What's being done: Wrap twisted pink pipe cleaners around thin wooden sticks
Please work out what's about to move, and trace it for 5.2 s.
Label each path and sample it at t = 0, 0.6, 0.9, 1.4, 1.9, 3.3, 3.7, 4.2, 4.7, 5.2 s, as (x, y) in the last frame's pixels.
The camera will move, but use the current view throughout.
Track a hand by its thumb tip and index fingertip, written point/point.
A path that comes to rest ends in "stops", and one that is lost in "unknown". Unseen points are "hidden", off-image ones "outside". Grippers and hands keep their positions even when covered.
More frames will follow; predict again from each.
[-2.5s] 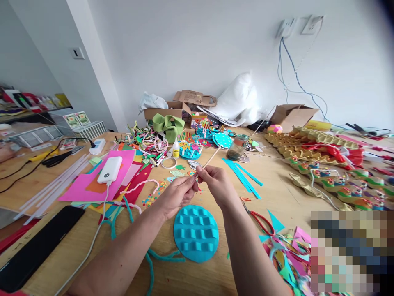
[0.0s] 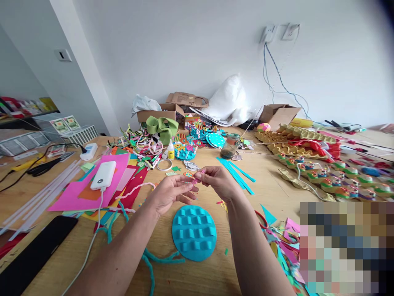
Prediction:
coiled pink pipe cleaner: (193, 182) (196, 186) (198, 189) (201, 191) (200, 190) (192, 194) (191, 194) (190, 194) (175, 181) (176, 173)
left hand: (195, 185)/(195, 182) (199, 192)/(194, 186) (199, 196)/(196, 188) (202, 201)/(198, 193) (201, 201)/(198, 194) (196, 186)/(196, 184) (197, 184)/(196, 184) (199, 184)/(197, 186) (176, 166)/(174, 169) (181, 169)/(181, 175)
right hand: (196, 174)/(196, 179) (197, 176)/(200, 181) (199, 178)/(202, 183) (201, 179)/(206, 184) (203, 175)/(206, 182) (193, 176)/(194, 181) (192, 177)/(194, 183) (191, 177)/(197, 185) (179, 181)/(183, 189) (178, 178)/(179, 186)

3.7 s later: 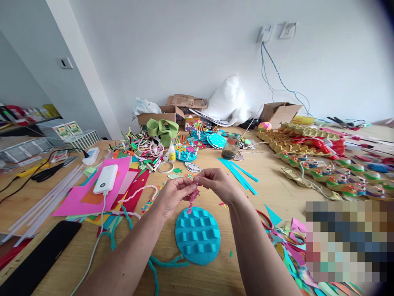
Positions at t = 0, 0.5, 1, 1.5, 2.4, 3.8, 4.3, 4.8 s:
coiled pink pipe cleaner: (193, 197) (192, 196) (176, 183) (177, 175) (182, 166) (180, 162) (180, 162) (190, 161)
left hand: (199, 186)/(197, 186) (200, 186)/(198, 188) (177, 168)/(175, 171) (182, 171)/(182, 177) (179, 169)/(181, 173) (178, 175)/(181, 175) (178, 176)/(181, 178) (185, 179)/(188, 179)
right hand: (193, 178)/(196, 185) (193, 179)/(198, 187) (181, 184)/(184, 191) (180, 181)/(181, 189) (185, 177)/(182, 178) (186, 175)/(182, 175) (184, 176)/(182, 178) (189, 171)/(188, 175)

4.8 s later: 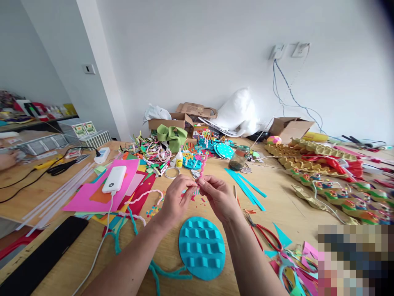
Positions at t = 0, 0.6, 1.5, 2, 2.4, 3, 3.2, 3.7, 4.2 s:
coiled pink pipe cleaner: (201, 170) (200, 174) (188, 187) (185, 187) (183, 186) (182, 186) (182, 186) (182, 185) (187, 187)
left hand: (195, 188)/(198, 188) (197, 185)/(198, 188) (189, 179)/(188, 175) (185, 175)/(184, 177) (183, 175)/(182, 176) (182, 175)/(181, 176) (181, 174)/(181, 175) (180, 173)/(180, 175) (188, 178)/(188, 179)
right hand: (200, 180)/(198, 184) (196, 182)/(196, 184) (187, 195)/(188, 201) (184, 193)/(187, 201) (183, 194)/(185, 200) (183, 194)/(188, 202) (184, 194)/(189, 202) (184, 194)/(188, 202) (186, 192)/(186, 194)

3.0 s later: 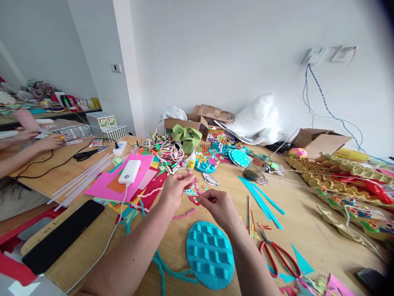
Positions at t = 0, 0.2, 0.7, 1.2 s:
left hand: (198, 176)/(197, 177) (198, 176)/(196, 177) (196, 174)/(196, 176) (204, 181)/(203, 182)
right hand: (197, 196)/(201, 205) (198, 196)/(202, 205) (198, 197)/(202, 205) (201, 195)/(200, 197)

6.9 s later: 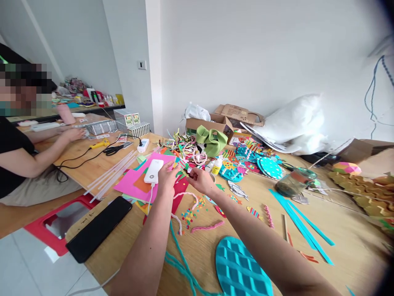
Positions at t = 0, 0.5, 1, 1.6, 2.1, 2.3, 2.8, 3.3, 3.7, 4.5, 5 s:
green dotted paper cutout: hidden hidden hidden hidden hidden hidden hidden (185, 186) (192, 182) (189, 174) (189, 174)
left hand: (181, 164)/(176, 162) (175, 165)/(173, 169) (179, 161)/(185, 169) (193, 174)/(195, 170) (195, 176)/(197, 178) (193, 176)/(196, 177) (185, 170)/(185, 171) (179, 167)/(177, 161) unknown
right hand: (189, 179)/(192, 179) (180, 177)/(181, 165) (181, 169)/(186, 173) (197, 173)/(198, 175) (197, 173)/(199, 177) (196, 174)/(198, 177) (195, 178)/(196, 180) (192, 191)/(195, 190) (197, 188)/(198, 192) (190, 180)/(193, 180) (190, 181)/(192, 185)

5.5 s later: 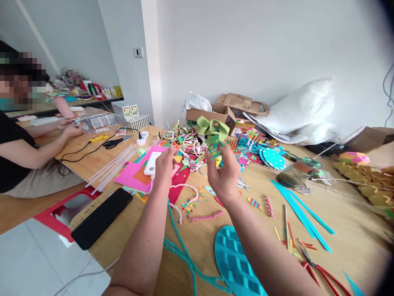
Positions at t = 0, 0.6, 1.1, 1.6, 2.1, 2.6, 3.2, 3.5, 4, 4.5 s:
long twisted pink pipe cleaner: (206, 217) (206, 217) (206, 217) (206, 217) (206, 217) (206, 217) (201, 220) (213, 203) (232, 228) (225, 230)
dark brown twisted pipe cleaner: hidden (201, 164) (225, 189) (225, 188) (217, 185) hidden hidden hidden hidden hidden
left hand: (177, 148)/(180, 154) (199, 157)/(206, 157) (233, 181)/(231, 183) (226, 174)/(218, 179) (217, 170)/(212, 176) (180, 147)/(176, 145) (181, 146)/(178, 148) (210, 171)/(206, 168) (231, 224)/(232, 230) (223, 219)/(222, 227)
right hand: (207, 152)/(207, 154) (197, 167)/(199, 174) (232, 191)/(226, 201) (231, 195)/(229, 205) (222, 193)/(223, 203) (198, 157)/(200, 162) (206, 218)/(205, 218) (220, 207)/(218, 210) (239, 236)/(241, 242) (232, 241)/(234, 248)

